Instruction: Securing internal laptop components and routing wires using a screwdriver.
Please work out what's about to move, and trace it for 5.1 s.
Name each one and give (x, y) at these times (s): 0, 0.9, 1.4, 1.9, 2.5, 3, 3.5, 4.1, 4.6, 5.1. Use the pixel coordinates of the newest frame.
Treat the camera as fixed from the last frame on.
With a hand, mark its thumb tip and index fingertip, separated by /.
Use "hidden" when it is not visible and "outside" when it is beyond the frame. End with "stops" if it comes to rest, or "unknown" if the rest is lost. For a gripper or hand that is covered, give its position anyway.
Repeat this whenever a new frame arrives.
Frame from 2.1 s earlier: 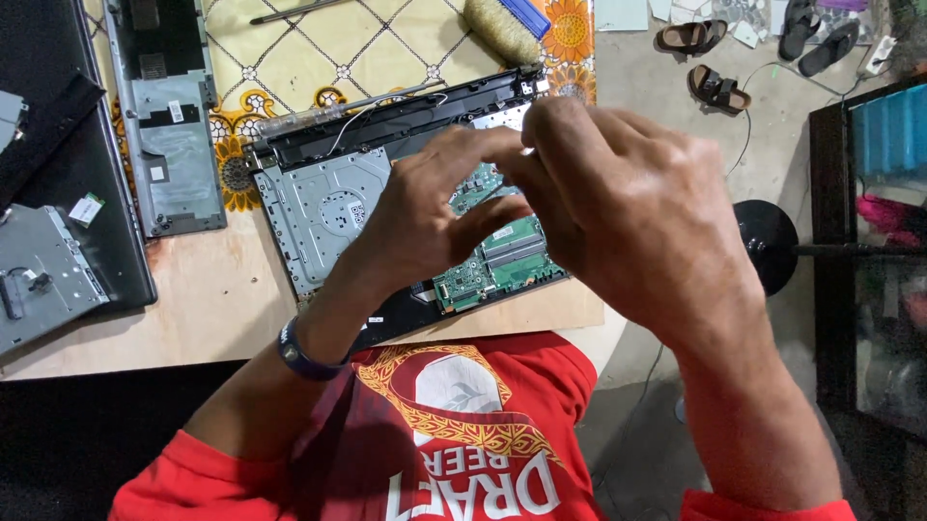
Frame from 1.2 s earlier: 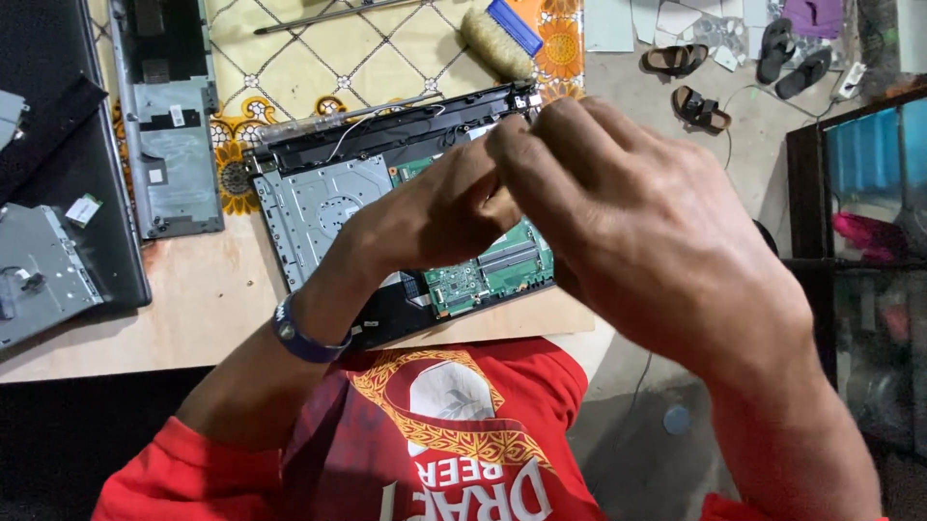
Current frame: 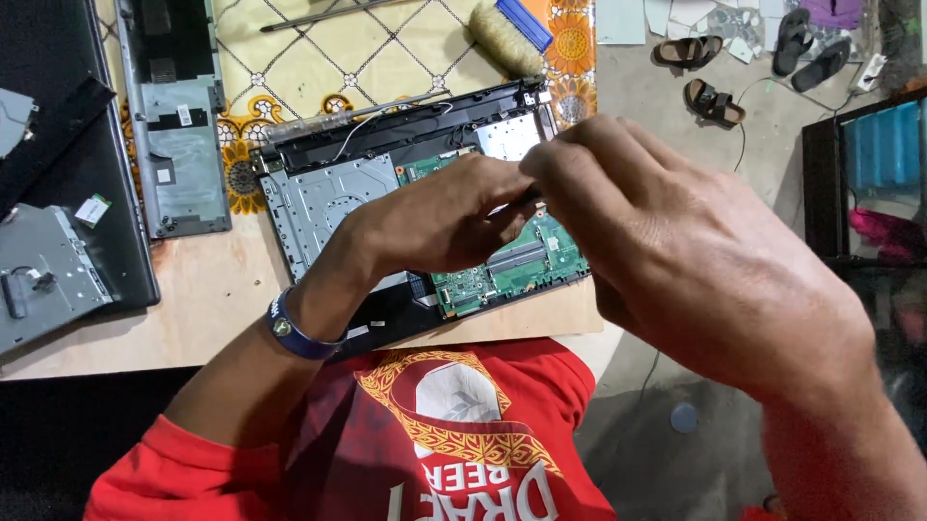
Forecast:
black screwdriver with blue cap: (530, 192) (525, 180) (522, 173) (300, 205) (406, 220) (438, 223) (439, 238) (473, 257) (481, 260) (478, 280)
tiny screw: hidden hidden hidden hidden hidden hidden hidden (262, 218) (273, 220) (291, 224)
left hand: (527, 220)/(521, 225) (517, 214)/(530, 175) (42, 176)/(45, 156) (197, 240)/(195, 226) (160, 221)/(162, 217) (162, 220)/(154, 226) (158, 204)/(185, 210) (237, 217)/(270, 233) (250, 217)/(277, 231) (274, 221)/(291, 237)
right hand: (618, 221)/(536, 165) (513, 190)/(543, 156) (550, 171)/(576, 139) (332, 198)/(351, 186) (468, 218)/(488, 214) (502, 232)/(522, 223) (518, 246)/(533, 241) (571, 276)/(598, 269) (578, 281)/(605, 278) (567, 308)/(596, 304)

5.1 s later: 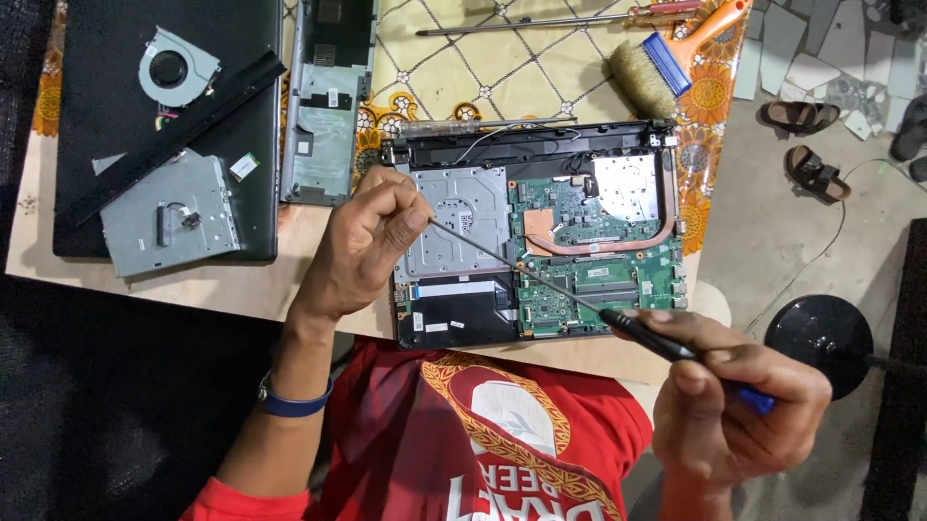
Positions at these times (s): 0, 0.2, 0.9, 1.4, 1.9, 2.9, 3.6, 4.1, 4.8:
black screwdriver with blue cap: (601, 313) (610, 293) (633, 288) (752, 309) (721, 253) (656, 230) (643, 211) (641, 193) (704, 217)
tiny screw: (430, 220) (449, 232) (494, 229) hidden hidden hidden hidden hidden hidden
left hand: (422, 215)/(423, 232) (444, 228)/(444, 242) (486, 225)/(494, 230) (505, 224)/(511, 215) (537, 232)/(545, 222) (548, 229)/(552, 217) (632, 231)/(665, 199) (608, 222)/(626, 214) (540, 213)/(559, 197)
right hand: (698, 364)/(727, 366) (699, 324)/(720, 321) (729, 317)/(735, 309) (841, 324)/(886, 324) (801, 251)/(856, 256) (670, 236)/(691, 223) (682, 222)/(659, 165) (598, 211)/(678, 164) (754, 208)/(787, 211)

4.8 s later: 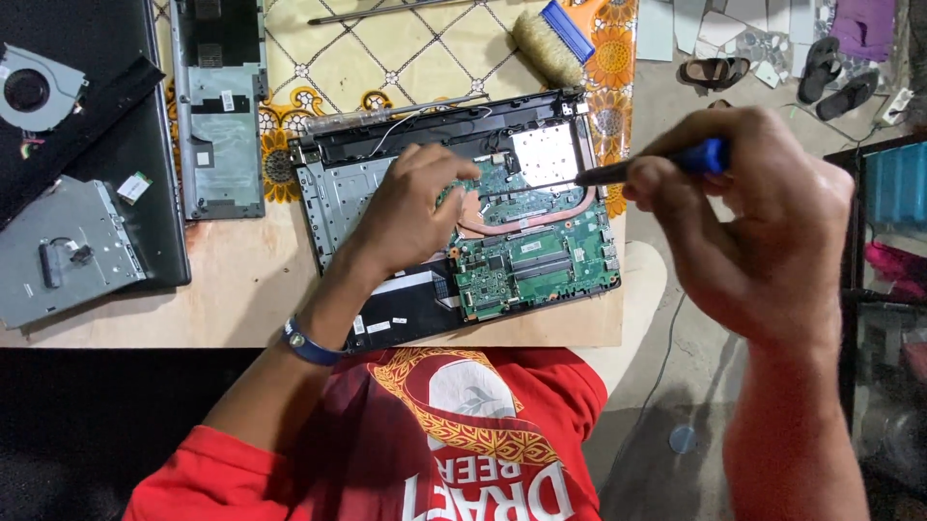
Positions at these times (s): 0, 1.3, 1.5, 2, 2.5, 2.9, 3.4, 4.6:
black screwdriver with blue cap: (594, 177) (604, 243) stops
left hand: (460, 194)/(476, 176) (473, 209)/(477, 206) stops
right hand: (635, 161)/(665, 160) (689, 263)/(679, 258) (690, 263)/(681, 260) (691, 264)/(683, 262) (690, 261)/(683, 259) (689, 261)/(683, 257) (689, 259)/(681, 256) (692, 262)/(688, 259)

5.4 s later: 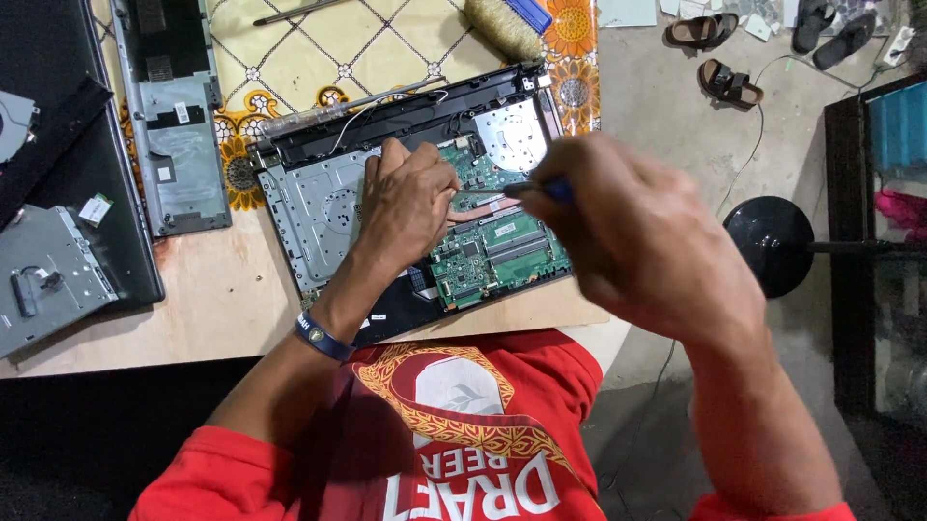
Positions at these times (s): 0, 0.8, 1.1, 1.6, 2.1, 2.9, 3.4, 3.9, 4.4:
black screwdriver with blue cap: (517, 190) (492, 135) (474, 130) (484, 135) (484, 123) hidden hidden hidden hidden
left hand: (451, 192)/(453, 194) (439, 191)/(453, 191) (441, 191)/(450, 193) (459, 189)/(468, 120) (488, 153)/(499, 153) (497, 178)/(505, 187) (508, 164)/(511, 180) (508, 172)/(516, 150) (486, 178)/(509, 139)
right hand: (537, 202)/(551, 188) (473, 124)/(542, 112) (460, 109)/(461, 64) (428, 137)/(503, 81) (512, 104)/(505, 92) (431, 143)/(545, 139) (437, 133)/(561, 119) (461, 124)/(551, 101) (455, 142)/(537, 125)

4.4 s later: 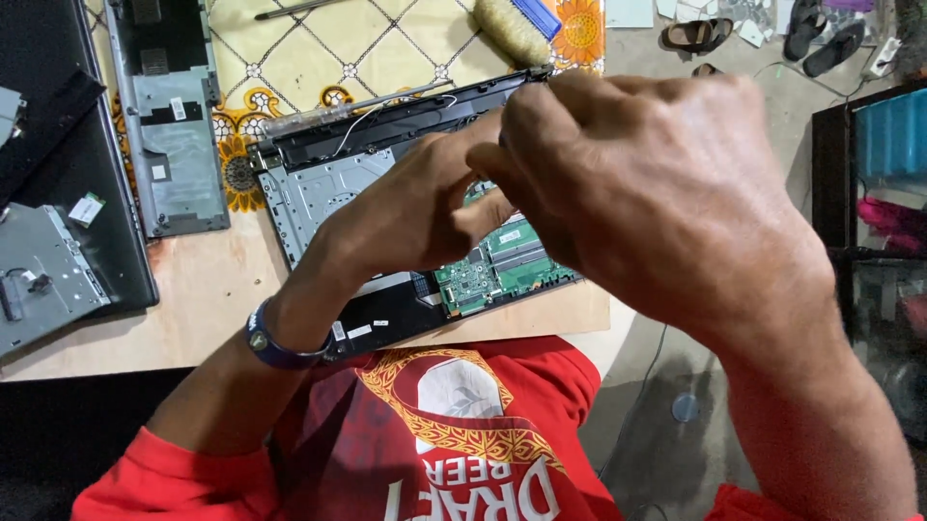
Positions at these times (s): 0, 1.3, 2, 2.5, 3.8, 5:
black screwdriver with blue cap: hidden (537, 177) (313, 233) (277, 222) (273, 209) (317, 194)
left hand: (504, 192)/(530, 154) (416, 240)/(404, 185) (126, 244)/(123, 244) (91, 328)/(95, 324) (160, 274)/(150, 262) (195, 207)/(190, 192)
right hand: (480, 158)/(564, 145) (578, 182)/(577, 141) (345, 236)/(360, 215) (307, 221)/(315, 207) (312, 207)/(317, 190) (380, 183)/(395, 172)

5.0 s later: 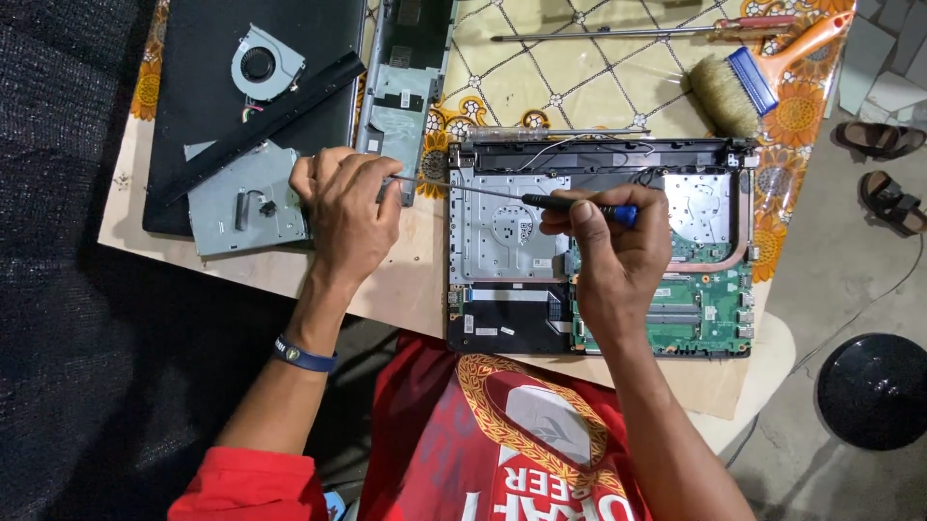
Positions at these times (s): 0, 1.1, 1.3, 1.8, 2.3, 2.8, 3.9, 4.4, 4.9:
black screwdriver with blue cap: (521, 198) (542, 207) (547, 212) (636, 268) (664, 292) (717, 297) (747, 339) (728, 364) (783, 387)
tiny screw: hidden hidden hidden (471, 218) (506, 237) (565, 261) (620, 274) (640, 285) hidden
left hand: (395, 180)/(399, 167) (361, 180)/(365, 177) (363, 173)/(373, 171) (462, 219)/(469, 212) (495, 236)/(502, 235) (555, 261)/(568, 256) (613, 271)/(621, 269) (633, 289)/(637, 281) (625, 282)/(632, 273)
right hand: (585, 205)/(600, 198) (591, 213)/(605, 206) (597, 220)/(613, 211) (721, 295)/(749, 291) (751, 326)/(777, 322) (819, 325)/(836, 317) (856, 386)/(870, 375) (819, 419)/(831, 413) (868, 437)/(889, 436)

